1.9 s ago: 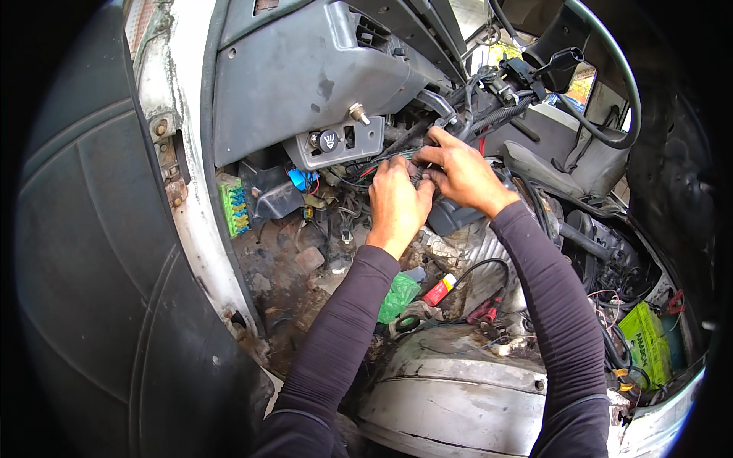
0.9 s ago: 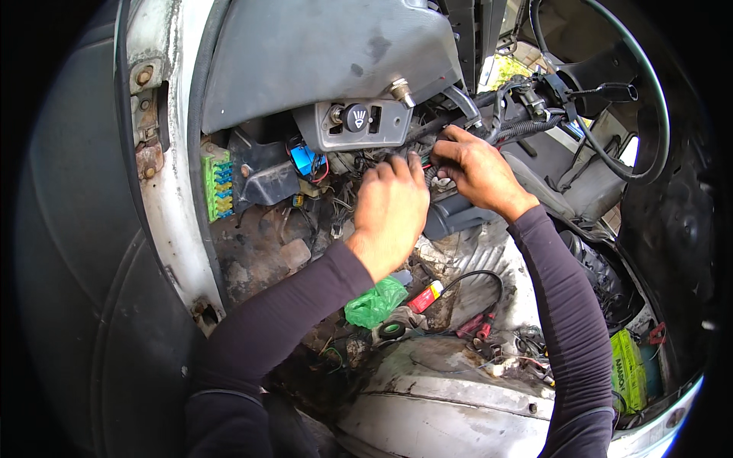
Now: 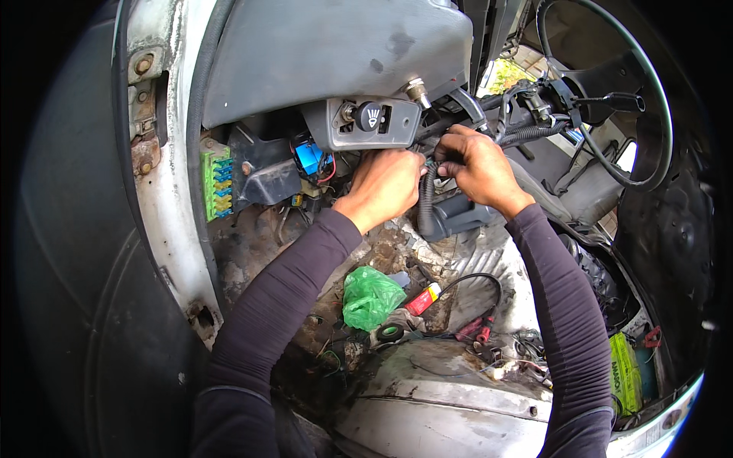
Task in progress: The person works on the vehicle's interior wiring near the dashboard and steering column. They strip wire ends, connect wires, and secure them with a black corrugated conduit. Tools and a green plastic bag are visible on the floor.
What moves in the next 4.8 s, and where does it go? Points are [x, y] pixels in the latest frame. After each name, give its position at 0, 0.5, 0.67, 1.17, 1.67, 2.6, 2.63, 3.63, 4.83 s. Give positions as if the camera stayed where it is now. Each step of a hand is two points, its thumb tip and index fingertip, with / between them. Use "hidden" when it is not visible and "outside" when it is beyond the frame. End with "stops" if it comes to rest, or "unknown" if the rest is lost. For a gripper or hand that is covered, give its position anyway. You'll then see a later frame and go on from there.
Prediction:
black corrugated conduit: [431, 169] [466, 142] [466, 150] [458, 150] stops
left hand: [414, 175]/[413, 172] [435, 176]/[421, 164] [430, 174]/[418, 165] [412, 167]/[410, 162] [420, 170]/[414, 166] [427, 174]/[422, 172] [427, 173]/[422, 170] [443, 210]/[443, 227] [433, 219]/[428, 226]
right hand: [444, 172]/[442, 158] [449, 179]/[457, 161] [418, 202]/[432, 188] [428, 192]/[430, 180] [434, 188]/[445, 171] [427, 201]/[435, 184] [425, 201]/[433, 183] [452, 237]/[451, 218] [451, 222]/[445, 209]

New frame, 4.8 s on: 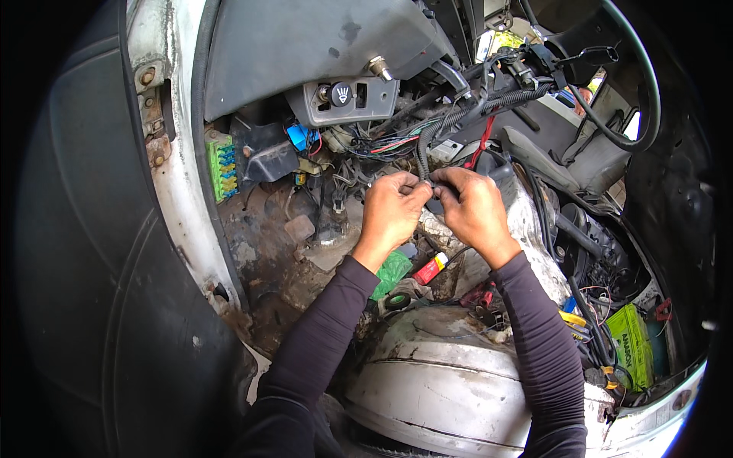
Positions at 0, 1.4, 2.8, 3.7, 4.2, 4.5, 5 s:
black corrugated conduit: [446, 120] [448, 121] [469, 118] [461, 119] [446, 111] [450, 113] [441, 114]
left hand: [426, 186]/[423, 193] [429, 189]/[427, 187] [432, 152]/[433, 149] [427, 135]/[428, 131] [431, 142]/[434, 135] [427, 139]/[426, 128] [423, 143]/[421, 141]
right hand: [442, 187]/[437, 175] [437, 177]/[445, 165] [457, 155]/[461, 158] [451, 134]/[448, 145] [440, 132]/[455, 130] [443, 148]/[448, 140] [431, 138]/[437, 129]

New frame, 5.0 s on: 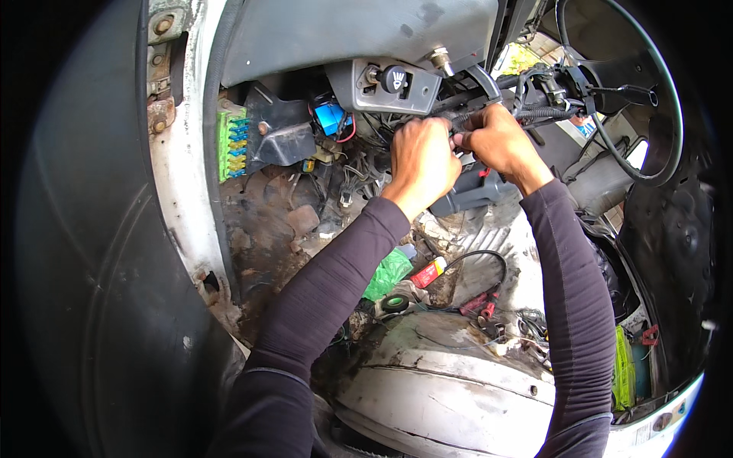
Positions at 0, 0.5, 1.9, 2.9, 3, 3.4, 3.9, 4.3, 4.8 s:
black corrugated conduit: [470, 119] [466, 118] [453, 120] [414, 125] [414, 124] [415, 127] [413, 123] [442, 111] [444, 110]
left hand: [447, 146]/[445, 143] [439, 145]/[434, 137] [413, 139]/[402, 130] [393, 133]/[393, 130] [394, 134]/[393, 133] [401, 139]/[393, 123] [403, 137]/[399, 125] [395, 135]/[397, 125] [381, 136]/[387, 126]
right hand: [456, 142]/[462, 133] [451, 140]/[445, 144] [425, 166]/[420, 149] [422, 131]/[410, 116] [423, 129]/[410, 114] [422, 138]/[418, 123] [423, 126]/[423, 109] [410, 152]/[414, 143] [401, 150]/[409, 145]

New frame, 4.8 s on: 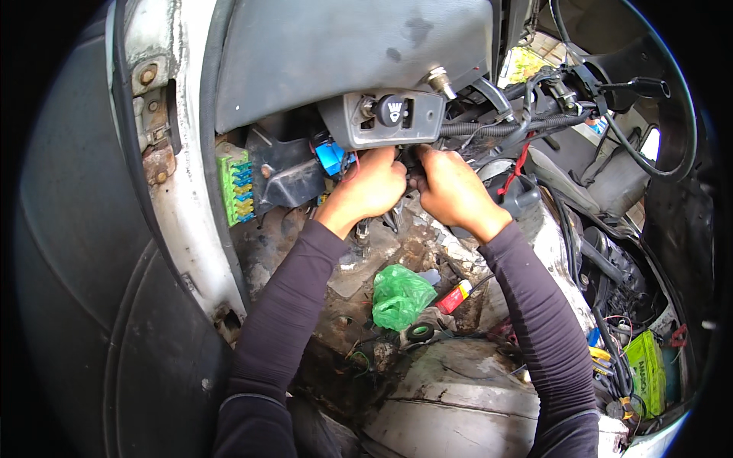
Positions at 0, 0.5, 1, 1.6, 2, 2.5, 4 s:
black corrugated conduit: [454, 131] [462, 132] [467, 132] [467, 129] [460, 128] [475, 137] [468, 140]
left hand: [392, 164]/[398, 153] [391, 171]/[403, 163] [389, 161]/[396, 161] [383, 163]/[383, 143] [393, 170]/[382, 153] [396, 173]/[390, 156] [418, 171]/[414, 149]
right hand: [414, 178]/[422, 171] [399, 152]/[408, 163] [387, 155]/[400, 162] [393, 155]/[397, 163] [399, 149]/[392, 152] [425, 161]/[416, 141] [465, 160]/[452, 136]

